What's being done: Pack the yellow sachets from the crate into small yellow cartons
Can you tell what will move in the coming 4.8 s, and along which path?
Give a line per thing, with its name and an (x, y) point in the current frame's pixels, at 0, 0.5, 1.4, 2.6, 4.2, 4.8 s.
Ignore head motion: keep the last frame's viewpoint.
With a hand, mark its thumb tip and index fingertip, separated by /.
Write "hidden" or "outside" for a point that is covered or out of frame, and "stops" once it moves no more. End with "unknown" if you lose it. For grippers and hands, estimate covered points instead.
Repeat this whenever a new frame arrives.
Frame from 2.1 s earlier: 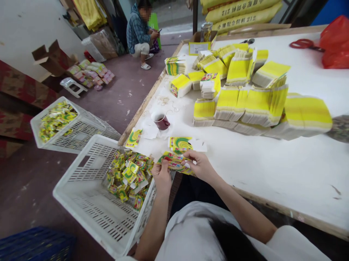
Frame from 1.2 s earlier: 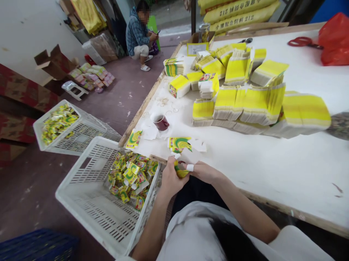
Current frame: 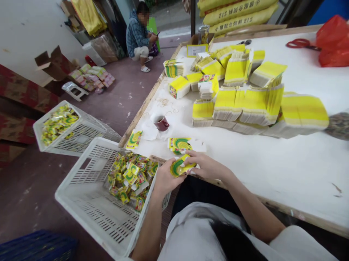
small yellow carton: (182, 144) (182, 145) (172, 163) (176, 162) (174, 164) (179, 163)
left hand: (186, 174)/(179, 161) (140, 166)/(151, 163) (170, 161)/(172, 152) (166, 158)/(166, 155) (184, 169)/(174, 157) (184, 172)/(176, 158)
right hand: (188, 170)/(181, 167) (188, 150)/(188, 145) (183, 167)/(187, 162) (182, 159)/(184, 159) (181, 167)/(168, 162) (190, 165)/(181, 164)

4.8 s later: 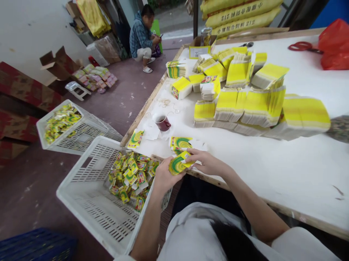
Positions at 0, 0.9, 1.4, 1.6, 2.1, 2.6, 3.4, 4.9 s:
small yellow carton: (183, 144) (182, 146) (171, 160) (170, 162) (169, 162) (169, 160) (178, 163) (181, 164)
left hand: (185, 172)/(177, 158) (148, 164)/(156, 161) (167, 158)/(171, 155) (163, 158)/(166, 151) (161, 160)/(168, 152) (167, 161)/(170, 157) (187, 172)/(178, 156) (185, 173)/(178, 160)
right hand: (191, 165)/(182, 164) (188, 151)/(189, 146) (187, 162)/(186, 158) (181, 168)/(187, 164) (179, 168)/(185, 163) (174, 171)/(181, 163) (186, 163)/(183, 161) (186, 171)/(180, 164)

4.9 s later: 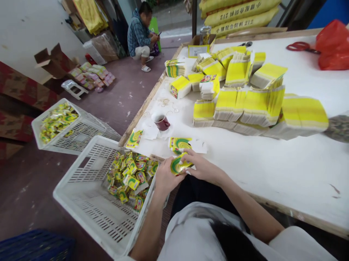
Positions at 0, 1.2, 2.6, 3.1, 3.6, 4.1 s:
small yellow carton: (182, 144) (174, 160) (178, 160) (179, 163) (184, 167) (182, 162)
left hand: (185, 172)/(177, 160) (173, 158)/(174, 155) (169, 156)/(171, 157) (187, 169)/(179, 154) (191, 171)/(182, 157) (185, 169)/(177, 154)
right hand: (186, 171)/(179, 163) (182, 164)/(188, 160) (186, 157)/(187, 156) (185, 162)/(185, 146) (185, 157)/(175, 154) (189, 163)/(178, 150)

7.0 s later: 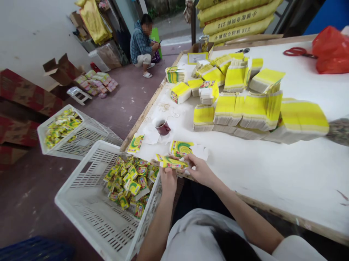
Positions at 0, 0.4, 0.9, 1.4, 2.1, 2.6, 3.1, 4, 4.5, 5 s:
small yellow carton: (173, 162) (179, 158) (182, 171) (183, 169) (181, 168) hidden hidden hidden hidden hidden
small yellow carton: (183, 148) (183, 148) (183, 148) (183, 148) (183, 148) (183, 149) (172, 167) (180, 165) (184, 169) (184, 171)
left hand: (168, 167)/(172, 160) (164, 165)/(159, 155) (191, 176)/(178, 160) (188, 177)/(177, 158) (189, 178)/(180, 164) (158, 163)/(166, 163) (173, 161)/(177, 159) (171, 162)/(174, 161) (192, 175)/(181, 159) (190, 178)/(182, 161)
right hand: (182, 170)/(182, 164) (196, 157)/(191, 159) (184, 163)/(183, 151) (186, 171)/(176, 157) (187, 174)/(181, 165) (191, 157)/(192, 151) (186, 175)/(190, 169) (190, 162)/(189, 163) (190, 161)/(196, 142) (184, 168)/(178, 157)

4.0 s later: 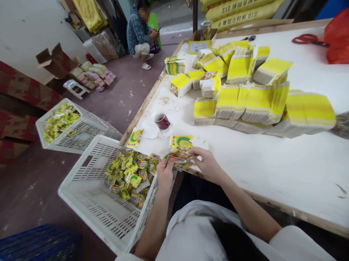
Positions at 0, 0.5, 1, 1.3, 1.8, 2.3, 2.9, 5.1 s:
small yellow carton: (179, 159) (183, 163) (183, 165) (178, 163) (180, 162) (180, 158) hidden hidden
small yellow carton: (183, 142) (183, 142) (183, 142) (183, 142) (183, 142) (183, 142) (183, 144) (168, 161)
left hand: (170, 156)/(173, 155) (191, 169)/(180, 153) (189, 171)/(181, 155) (185, 167)/(182, 157) (186, 166)/(176, 156) (186, 166)/(175, 154) (167, 157)/(170, 156) (165, 160)/(175, 156)
right hand: (190, 156)/(188, 157) (190, 155)/(196, 136) (183, 162)/(177, 151) (182, 170)/(173, 154) (190, 160)/(180, 154) (185, 166)/(181, 150) (190, 150)/(190, 145) (175, 176)/(180, 164)

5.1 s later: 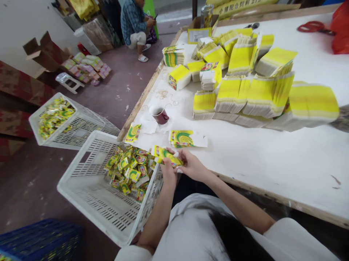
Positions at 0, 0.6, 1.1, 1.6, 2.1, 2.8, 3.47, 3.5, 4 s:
small yellow carton: (167, 156) (180, 153) (183, 160) (181, 152) (181, 154) hidden hidden hidden hidden
small yellow carton: (183, 138) (183, 138) (183, 138) (183, 138) (183, 138) (183, 138) (172, 153) (170, 154) (167, 155)
left hand: (165, 155)/(174, 151) (172, 156)/(159, 142) (188, 165)/(179, 146) (187, 162)/(177, 145) (186, 161)/(179, 149) (138, 161)/(150, 153) (171, 150)/(175, 149) (169, 150)/(174, 148) (164, 152)/(174, 147)
right hand: (174, 171)/(179, 159) (192, 148)/(185, 151) (186, 149)/(178, 144) (184, 155)/(177, 143) (190, 158)/(182, 158) (190, 143)/(191, 138) (188, 154)/(187, 150) (186, 156)/(187, 152) (176, 168)/(182, 157)

